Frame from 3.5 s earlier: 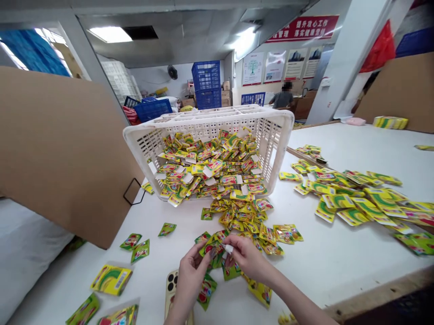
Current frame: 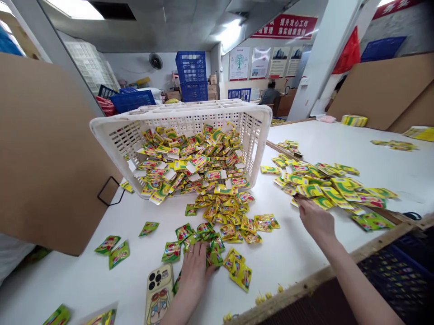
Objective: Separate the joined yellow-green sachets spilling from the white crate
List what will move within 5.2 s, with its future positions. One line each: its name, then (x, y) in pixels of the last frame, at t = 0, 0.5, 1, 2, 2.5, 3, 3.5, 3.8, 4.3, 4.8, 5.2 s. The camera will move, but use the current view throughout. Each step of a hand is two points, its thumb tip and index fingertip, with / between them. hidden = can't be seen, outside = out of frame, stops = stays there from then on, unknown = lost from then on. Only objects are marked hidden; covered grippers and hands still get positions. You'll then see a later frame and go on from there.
small yellow-green carton: (299, 201) (296, 212) stops
small yellow-green carton: hidden hidden hidden hidden (193, 255) (207, 276) (220, 297) (252, 246) (294, 186) stops
bunch of yellow and green sachets: (206, 253) (205, 256) (222, 268) (229, 253) (211, 274) (215, 252) hidden hidden hidden hidden hidden
bunch of yellow and green sachets: hidden hidden hidden hidden hidden hidden hidden hidden hidden (211, 239) (227, 237)
left hand: (211, 262)/(209, 244) (211, 253)/(208, 249) (214, 260)/(216, 254) unknown
right hand: (303, 203)/(297, 197) (255, 277)/(243, 260) (239, 268)/(217, 262) (229, 260)/(220, 256) (209, 271)/(204, 269) (224, 254)/(214, 256) (240, 289)/(228, 302) (277, 248)/(264, 246) (239, 237)/(227, 231) (223, 239)/(219, 231) (225, 241)/(224, 239)

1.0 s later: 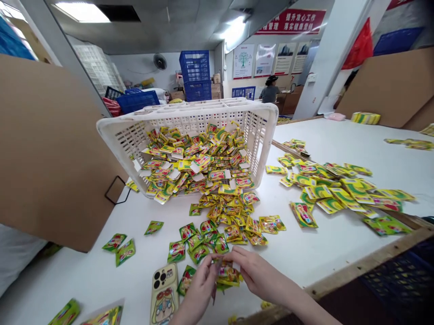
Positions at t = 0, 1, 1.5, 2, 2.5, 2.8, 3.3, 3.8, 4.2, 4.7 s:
small yellow-green carton: hidden hidden (197, 257) (212, 280) (226, 303) (258, 250) (302, 188) stops
small yellow-green carton: hidden hidden (163, 223) (163, 223) (163, 223) (163, 223) (163, 223) (163, 223) (161, 222) (194, 263)
bunch of yellow and green sachets: (227, 271) (234, 255) (216, 276) (220, 255) hidden hidden hidden hidden hidden hidden
bunch of yellow and green sachets: hidden hidden hidden hidden hidden hidden hidden (215, 240) (232, 239) (226, 237)
right hand: (244, 271)/(222, 265) (234, 262)/(225, 258) (214, 273)/(208, 271) (229, 257)/(219, 259) (246, 293)/(233, 307) (284, 252)/(270, 250) (244, 239)/(231, 232) (228, 241)/(224, 233) (229, 243)/(229, 241) (229, 239)/(226, 230)

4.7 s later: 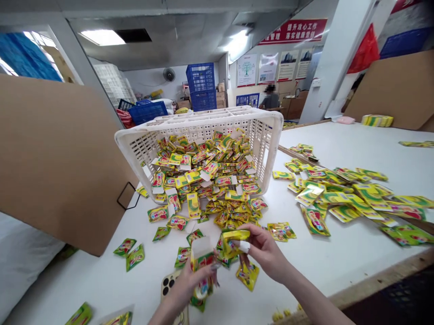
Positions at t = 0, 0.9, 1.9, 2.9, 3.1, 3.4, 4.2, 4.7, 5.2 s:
small yellow-green carton: (203, 267) (239, 303) hidden hidden hidden hidden hidden hidden hidden
small yellow-green carton: (178, 222) (178, 222) (178, 222) (178, 222) (178, 222) (180, 231) (220, 274) (228, 287) (335, 206)
bunch of yellow and green sachets: (234, 242) (241, 286) hidden hidden hidden hidden hidden hidden hidden
bunch of yellow and green sachets: hidden hidden (197, 240) (230, 255) (239, 251) (245, 257) (225, 265) hidden hidden
left hand: (212, 263)/(212, 256) outside/(248, 278) (200, 244)/(200, 233) (221, 253)/(223, 246) (199, 231)/(203, 222) (182, 234)/(183, 222) (236, 292)/(229, 275) (248, 313)/(241, 270) (166, 230)/(154, 227)
right hand: (237, 244)/(234, 235) (265, 295)/(245, 292) (296, 237)/(284, 218) (230, 258)/(228, 241) (239, 255)/(236, 254) (249, 258)/(246, 260) (243, 266)/(227, 275) (246, 283)/(232, 290) (333, 210)/(326, 203)

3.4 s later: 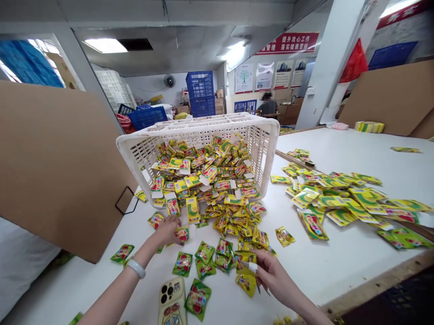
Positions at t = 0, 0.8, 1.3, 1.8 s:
small yellow-green carton: (180, 235) (220, 277) (228, 291) (331, 210)
bunch of yellow and green sachets: (245, 262) (225, 269) hidden hidden
left hand: (181, 239)/(183, 226) (236, 298)/(229, 281) (248, 319)/(241, 276) (165, 235)/(153, 232)
right hand: (248, 263)/(246, 265) (243, 271)/(228, 279) (246, 288)/(232, 296) (330, 214)/(323, 207)

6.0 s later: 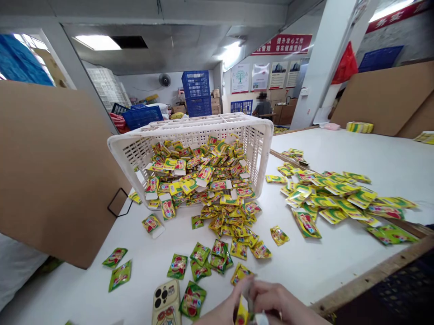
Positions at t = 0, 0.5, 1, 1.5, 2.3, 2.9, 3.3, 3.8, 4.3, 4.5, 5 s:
small yellow-green carton: (152, 224) (152, 224) (152, 224) (152, 224) (181, 254) (218, 292) (233, 312) (297, 208) hidden hidden hidden
yellow sachet: (279, 236) (277, 234) (223, 250) (241, 254) (250, 254) (228, 271) hidden hidden hidden hidden hidden
bunch of yellow and green sachets: hidden hidden hidden hidden hidden hidden hidden (225, 253) (232, 257) (230, 264) (273, 251)
left hand: outside/(256, 281) (202, 249)/(198, 248) (214, 247)/(217, 245) (190, 234)/(197, 231) unknown

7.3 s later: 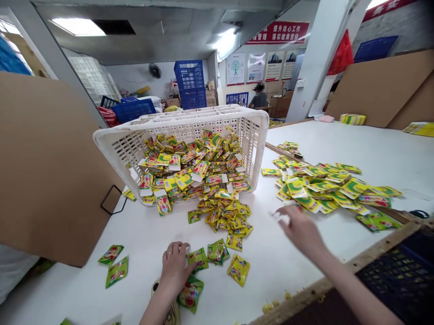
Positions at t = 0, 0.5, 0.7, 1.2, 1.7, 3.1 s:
small yellow-green carton: (163, 205) (163, 205) (163, 205) (163, 205) (162, 222) (277, 207)
yellow sachet: (238, 269) (230, 261) (220, 247) (236, 239) (255, 258) hidden
green sachet: (197, 260) (206, 252) hidden hidden hidden hidden
left hand: (197, 258)/(193, 247) (204, 250)/(204, 249) (213, 251)/(213, 254) (193, 216)/(191, 213) (168, 215)/(170, 214) (207, 256)/(207, 243)
right hand: (280, 224)/(275, 218) (237, 253)/(241, 255) (228, 248)/(232, 248) (239, 238)/(238, 232) (269, 261)/(257, 263) (292, 220)/(282, 209)

